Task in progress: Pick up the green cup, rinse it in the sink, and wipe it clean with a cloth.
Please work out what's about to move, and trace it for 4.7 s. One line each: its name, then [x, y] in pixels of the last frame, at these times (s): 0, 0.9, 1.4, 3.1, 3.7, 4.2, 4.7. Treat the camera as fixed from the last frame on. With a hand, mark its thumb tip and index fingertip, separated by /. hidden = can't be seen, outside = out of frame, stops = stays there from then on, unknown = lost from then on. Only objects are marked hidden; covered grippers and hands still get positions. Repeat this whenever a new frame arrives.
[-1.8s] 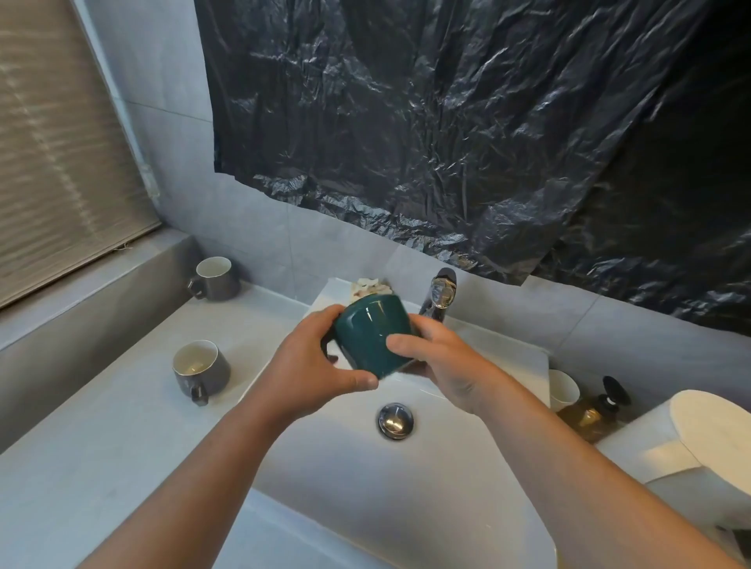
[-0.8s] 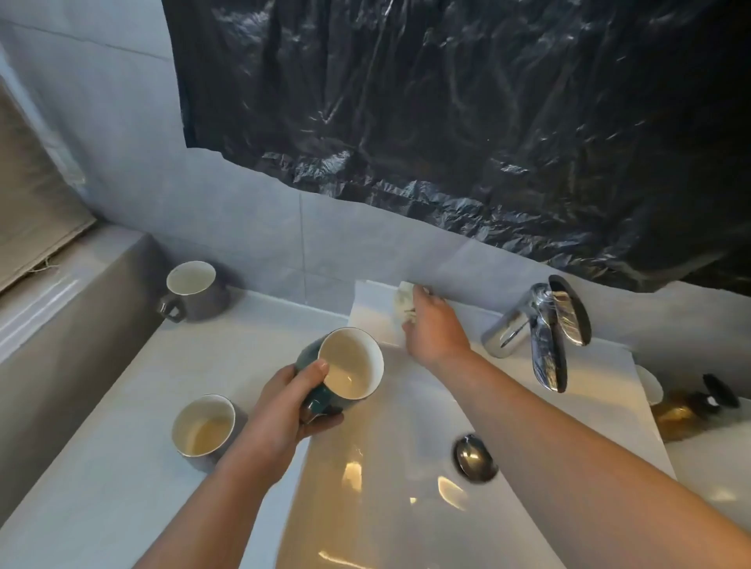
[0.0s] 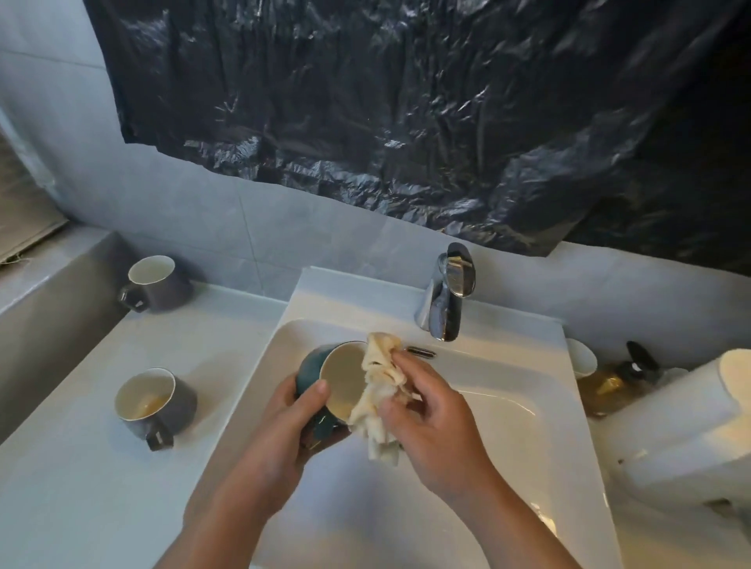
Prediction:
dark green mug: [333, 387] [361, 442] [364, 491] [369, 481] [394, 501] [385, 472] [405, 502]
cream spotted cloth: [378, 397] [395, 415] [411, 505] [406, 509] [418, 526] [428, 540] hidden
left hand: [331, 387]/[338, 372] [358, 439]/[379, 403] [365, 483]/[386, 469] [365, 473]/[391, 455] [401, 508]/[419, 478] [398, 489]/[405, 433] [418, 526]/[429, 470]
right hand: [378, 394]/[381, 349] [382, 451]/[361, 460] [378, 485]/[345, 471] [390, 505]/[368, 494] unknown

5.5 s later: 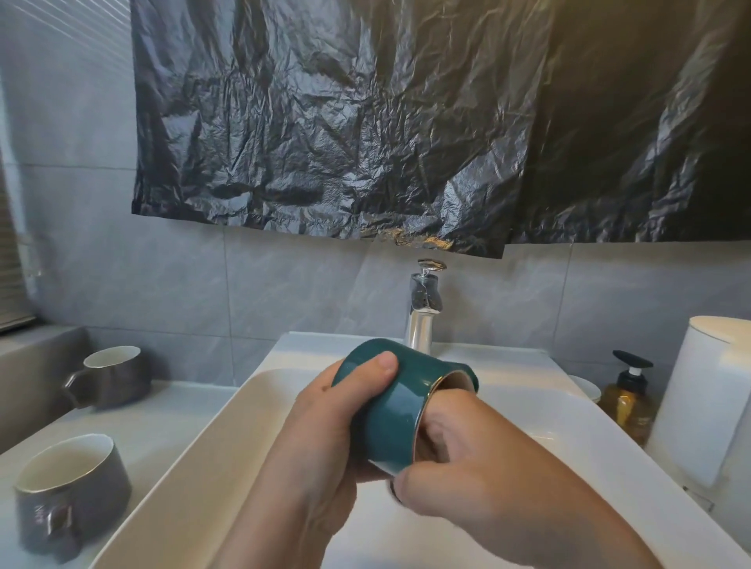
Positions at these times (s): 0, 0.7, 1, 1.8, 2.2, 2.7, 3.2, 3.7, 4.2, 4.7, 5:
dark green mug: [402, 405] [386, 411] [382, 390] [375, 394] [392, 396] [421, 418] [397, 446] [381, 418] [337, 410] [377, 370] [404, 381]
cream spotted cloth: hidden [437, 494] [444, 430] [422, 479] [450, 503] [437, 454] [423, 401] [409, 347] [354, 377] [438, 339] [463, 337]
left hand: [402, 372]/[419, 368] [396, 394]/[414, 381] [383, 375]/[382, 340] [366, 366]/[387, 347] [377, 367]/[411, 366] [420, 382]/[429, 374] [396, 355]/[375, 336] [326, 330]/[342, 348] [290, 323]/[302, 336] [291, 338]/[316, 339] [288, 327]/[359, 343]
right hand: [387, 477]/[342, 430] [428, 481]/[345, 456] [390, 390]/[345, 324] [360, 391]/[333, 342] [420, 447]/[376, 431] unknown

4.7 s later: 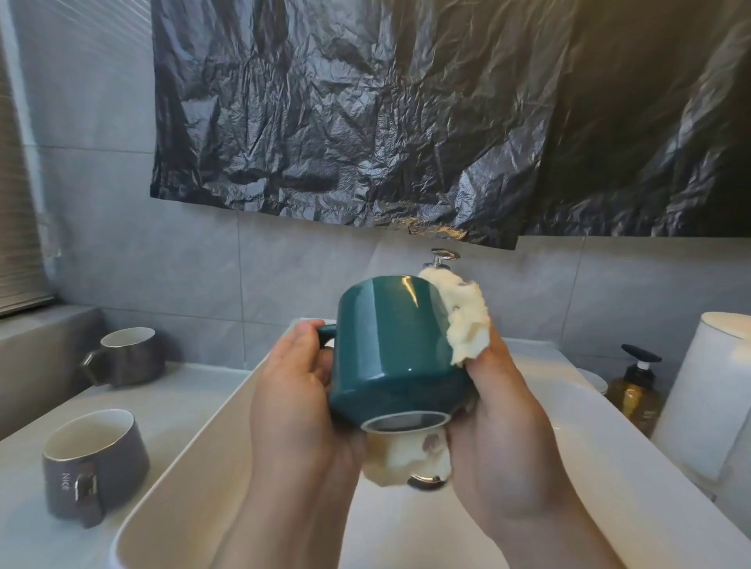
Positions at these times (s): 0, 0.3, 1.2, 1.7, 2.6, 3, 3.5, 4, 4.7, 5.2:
dark green mug: [397, 352] [424, 362] [382, 345] [392, 341] [392, 379] [403, 371] [396, 340] [412, 338] [396, 340] [410, 380]
cream spotted cloth: [459, 323] [482, 322] [452, 355] [478, 351] [457, 397] [480, 382] [444, 366] [480, 351] [468, 367] [494, 396]
left hand: [311, 320]/[335, 321] [315, 307]/[379, 325] [379, 326]/[411, 310] [350, 307]/[426, 300] [399, 356]/[405, 341] [404, 347]/[422, 338] [413, 332]/[412, 314] [420, 340]/[428, 306] [412, 340]/[408, 306] [423, 400]/[414, 331]
right hand: [451, 317]/[415, 284] [484, 318]/[438, 311] [458, 337]/[432, 286] [427, 354]/[445, 298] [460, 326]/[442, 348] [507, 307]/[470, 336] [479, 327]/[431, 301] [493, 314]/[427, 306] [478, 318]/[470, 281] [495, 319]/[487, 354]

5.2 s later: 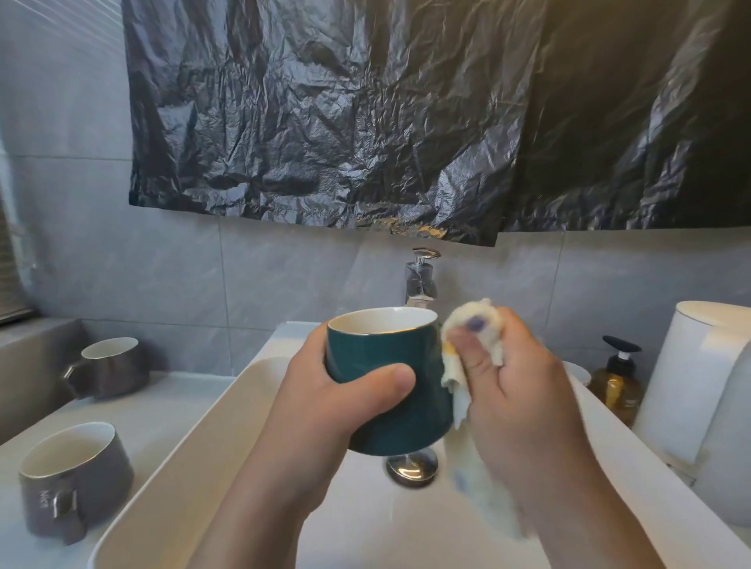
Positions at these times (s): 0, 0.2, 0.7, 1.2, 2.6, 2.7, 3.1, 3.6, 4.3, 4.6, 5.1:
dark green mug: [388, 380] [391, 387] [371, 379] [323, 360] [198, 300] [202, 299] [123, 298] outside [105, 318] [145, 354] [158, 365]
cream spotted cloth: [468, 393] [462, 394] [436, 415] [390, 352] [336, 326] stops
left hand: [399, 399]/[393, 331] [401, 383]/[397, 335] [378, 343]/[380, 338] [300, 334]/[323, 331] [174, 259]/[206, 293] [165, 236]/[207, 293] [51, 250]/[105, 316] outside [83, 303]/[83, 303] [78, 337]/[72, 350] [86, 349]/[97, 352]
right hand: [466, 317]/[463, 351] [469, 328]/[456, 353] [439, 336]/[433, 344] [388, 319]/[382, 297] [254, 278]/[238, 301] [257, 279]/[237, 297] [189, 278]/[170, 293] outside [115, 328]/[134, 346] [148, 353]/[164, 365] [161, 366]/[174, 373]

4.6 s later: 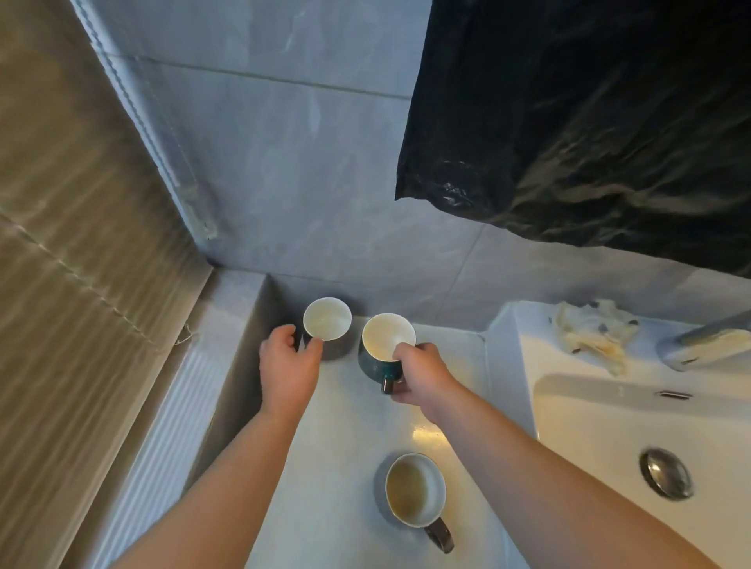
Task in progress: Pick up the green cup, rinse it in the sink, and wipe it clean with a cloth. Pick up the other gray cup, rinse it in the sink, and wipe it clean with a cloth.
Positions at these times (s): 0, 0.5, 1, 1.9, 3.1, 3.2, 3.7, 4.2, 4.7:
gray mug with white interior: [414, 490] [414, 490] [414, 490] [411, 487] outside outside outside outside outside
left hand: [323, 340]/[307, 340] [312, 331]/[319, 329] [307, 331]/[308, 322] [395, 486]/[398, 477] outside outside outside outside outside/[727, 518]
right hand: [398, 355]/[402, 353] [390, 345]/[392, 340] [387, 341]/[393, 342] [442, 480]/[423, 462] outside outside outside outside outside

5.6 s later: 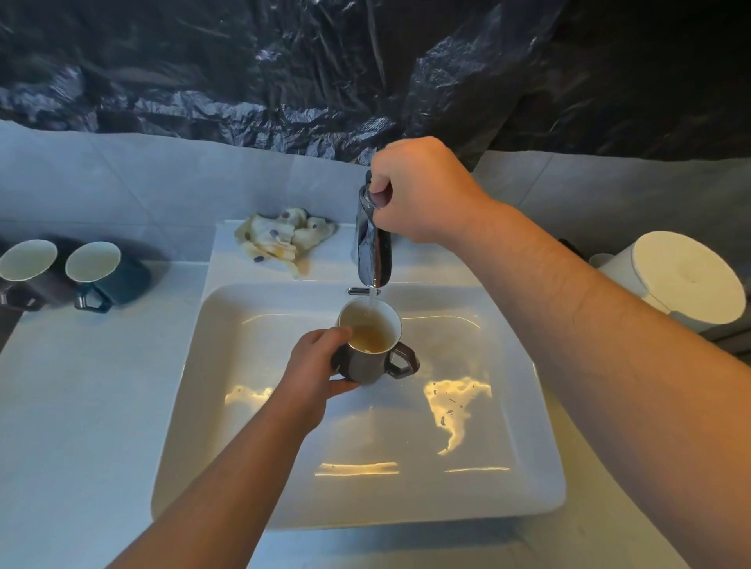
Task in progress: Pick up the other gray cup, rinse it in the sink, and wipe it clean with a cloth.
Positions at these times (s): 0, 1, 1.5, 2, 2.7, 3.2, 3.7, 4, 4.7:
gray mug with white interior: [368, 339] [377, 341] [376, 341] [364, 337] [377, 339] [383, 336] [392, 319] [392, 322] [377, 335]
left hand: [345, 333]/[341, 332] [354, 337]/[374, 338] [350, 338]/[378, 337] [361, 330]/[331, 320] [357, 331]/[369, 332] [354, 334]/[371, 328] [348, 314]/[375, 307] [357, 329]/[377, 314] [353, 304]/[376, 304]
right hand: [385, 204]/[383, 206] [387, 327]/[384, 321] [383, 327]/[381, 309] [385, 346]/[368, 336] [405, 331]/[400, 347] [392, 348]/[417, 365] [390, 356]/[404, 351] [391, 365]/[403, 357] [406, 319]/[396, 326]

